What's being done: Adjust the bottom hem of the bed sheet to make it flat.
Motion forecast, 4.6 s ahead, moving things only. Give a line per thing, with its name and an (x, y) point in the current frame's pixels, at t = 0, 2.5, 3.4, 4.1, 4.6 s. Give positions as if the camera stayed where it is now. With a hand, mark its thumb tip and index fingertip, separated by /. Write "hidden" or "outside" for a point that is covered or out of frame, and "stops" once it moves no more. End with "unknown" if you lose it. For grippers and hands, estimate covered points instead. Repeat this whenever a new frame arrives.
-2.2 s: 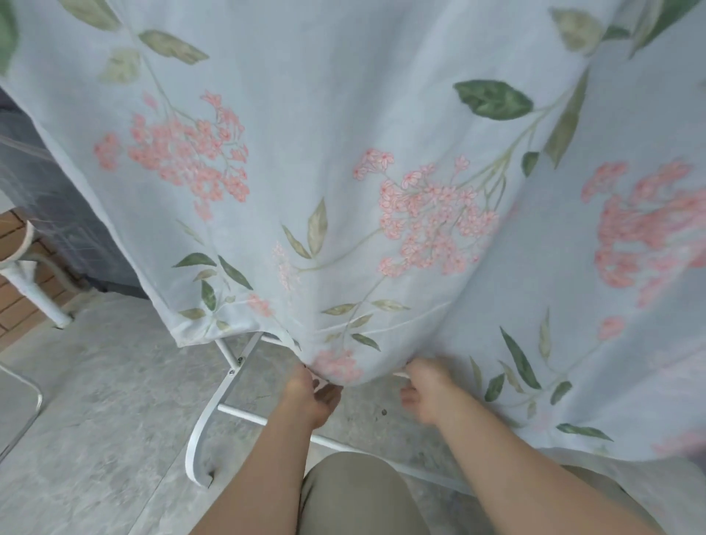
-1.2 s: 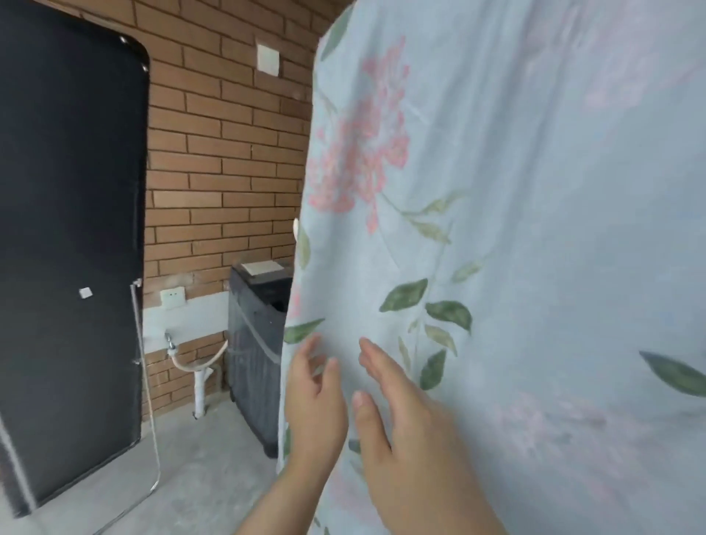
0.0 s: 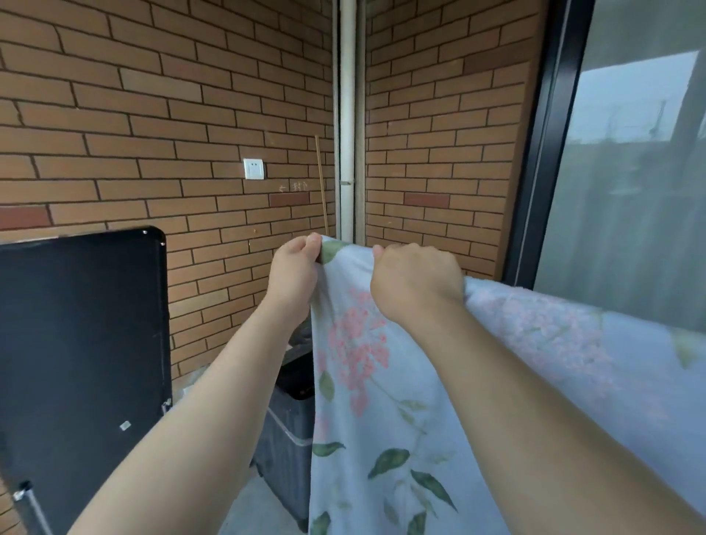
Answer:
pale blue floral bed sheet: (463, 425) (498, 473) (483, 437) (516, 462) (498, 429)
left hand: (317, 238)/(333, 250) (327, 304)/(322, 306) (280, 236)/(285, 231) (302, 242)/(305, 228) (286, 225)/(293, 224)
right hand: (385, 247)/(387, 260) (309, 245)/(316, 260) (363, 248)/(356, 260) (442, 270)/(438, 280) (424, 244)/(421, 259)

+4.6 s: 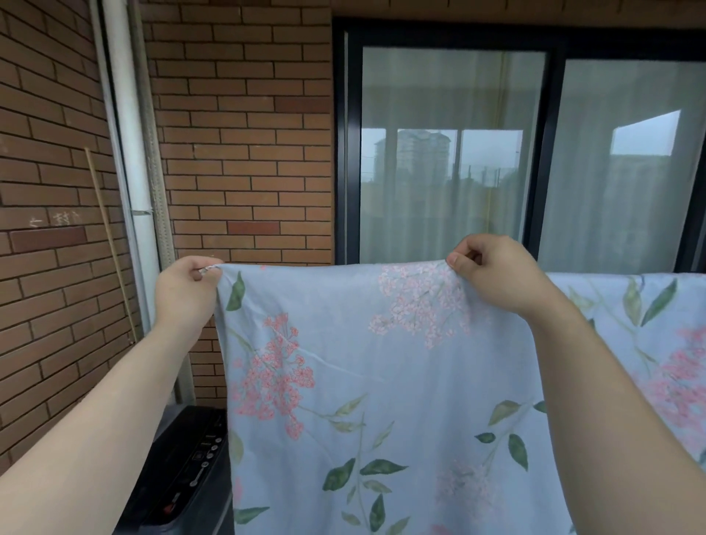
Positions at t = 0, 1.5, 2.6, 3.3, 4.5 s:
pale blue floral bed sheet: (452, 397) (398, 397) (379, 409) (381, 402) (326, 432)
left hand: (212, 265)/(220, 262) (139, 285)/(151, 278) (138, 276)/(136, 266) (109, 239)/(116, 260) (104, 276)/(109, 275)
right hand: (452, 255)/(454, 268) (383, 267)/(386, 279) (386, 265)/(384, 278) (380, 263)/(377, 274) (208, 301)/(218, 284)

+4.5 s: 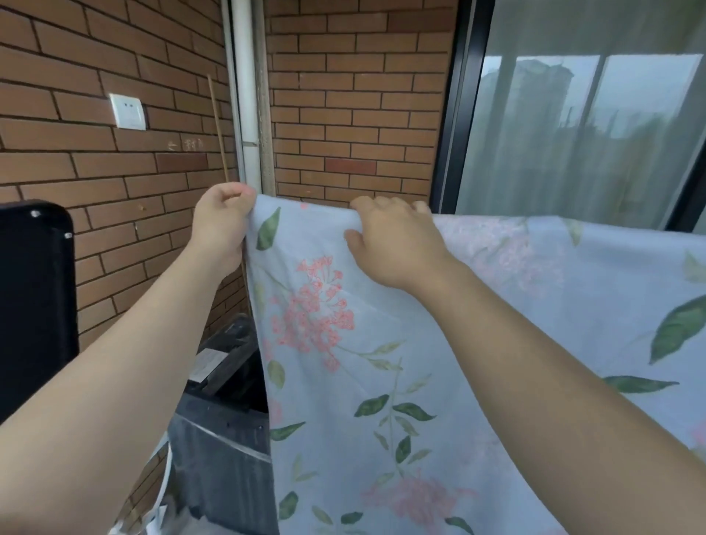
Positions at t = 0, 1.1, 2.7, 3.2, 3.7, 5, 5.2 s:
pale blue floral bed sheet: (452, 375) (406, 360) (437, 358) (533, 365) (575, 435) (598, 434) hidden
left hand: (252, 192)/(255, 191) (284, 318)/(282, 320) (415, 341)/(415, 332) (476, 350)/(484, 355) (466, 345)/(477, 364) (435, 394)/(433, 394) (508, 390)/(510, 394)
right hand: (351, 225)/(357, 210) (300, 443)/(288, 443) unknown

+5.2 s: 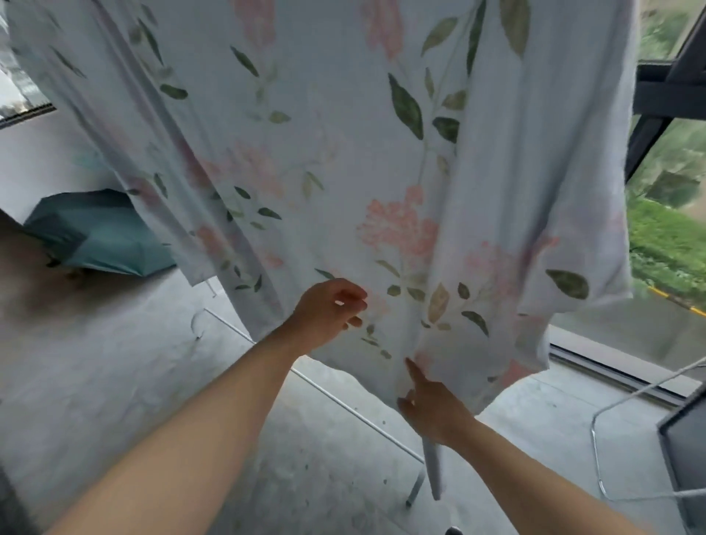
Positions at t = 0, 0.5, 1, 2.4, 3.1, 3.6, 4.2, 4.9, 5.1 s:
pale blue floral bed sheet: (353, 188) (353, 188) (353, 188) (58, 96) (6, 58) (17, 75) (10, 78) (35, 99) (29, 97)
left hand: (363, 305)/(366, 301) (114, 264)/(118, 260) (49, 181)/(55, 180) outside/(17, 47) outside outside (1, 68)/(37, 72) (54, 128)/(77, 133) (48, 139)/(64, 145)
right hand: (397, 392)/(408, 349) (184, 263)/(199, 240) (64, 151)/(76, 143) outside/(24, 5) outside outside outside outside outside/(13, 0)

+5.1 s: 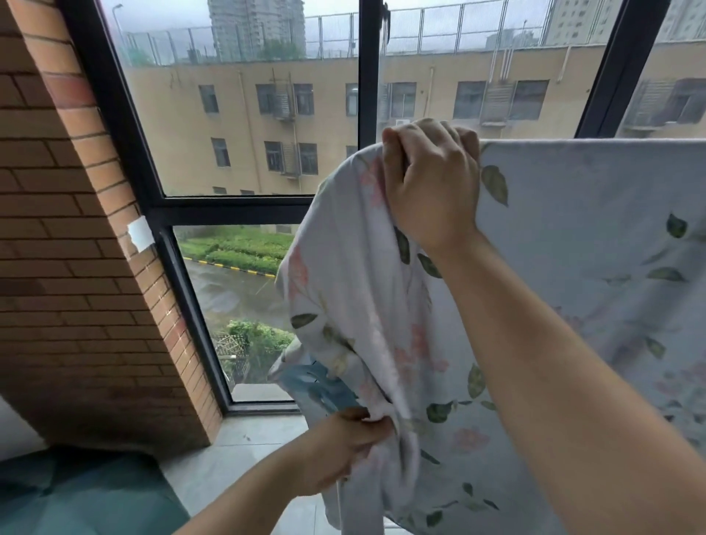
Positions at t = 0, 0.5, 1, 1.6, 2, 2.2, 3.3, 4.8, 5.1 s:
pale blue floral bed sheet: (474, 353) (454, 354) (435, 335) (432, 323) (417, 314) (399, 302) (398, 307) (519, 368) (546, 332)
left hand: (399, 437)/(402, 433) (208, 322)/(264, 321) (141, 188)/(193, 195) (170, 165)/(177, 148) (167, 145)/(162, 126) (120, 101)/(119, 96) (120, 132)/(124, 155) (277, 196)/(252, 183) (409, 144)/(371, 119)
right hand: (395, 127)/(394, 143) (395, 127)/(392, 146) (396, 130)/(396, 147) (412, 123)/(415, 148) (399, 108)/(400, 127) (370, 84)/(376, 106) (402, 121)/(405, 135) (427, 226)/(448, 185) (606, 258)/(625, 219)

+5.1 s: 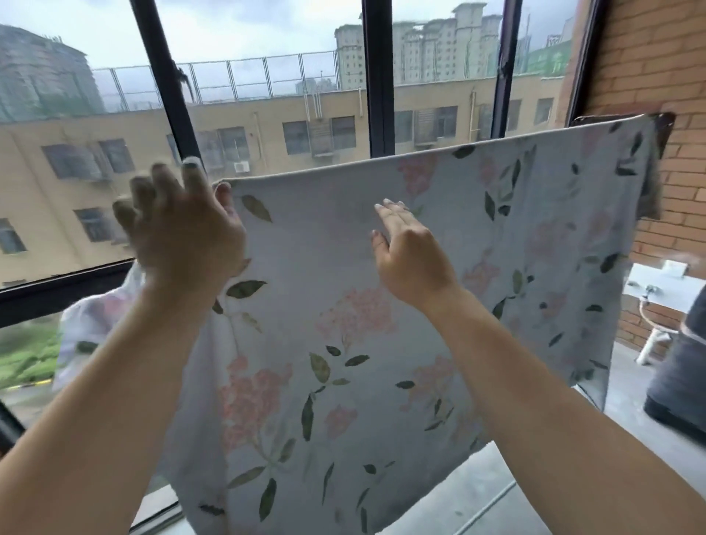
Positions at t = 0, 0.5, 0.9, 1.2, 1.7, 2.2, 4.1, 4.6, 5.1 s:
pale blue floral bed sheet: (397, 314) (397, 314) (397, 314) (397, 314) (397, 314) (397, 314) (472, 345) (458, 347) (442, 349)
left hand: (219, 187)/(183, 173) (422, 242)/(408, 205) (482, 343)/(468, 321) (519, 327)/(507, 317) (545, 337)/(530, 331) (542, 366)/(538, 372) (497, 403)/(499, 402) unknown
right hand: (378, 234)/(382, 208) (552, 248)/(546, 233) (574, 267)/(567, 256) (582, 261)/(579, 254) (610, 272)/(604, 269) (587, 335)/(587, 343) (561, 386)/(553, 385) unknown

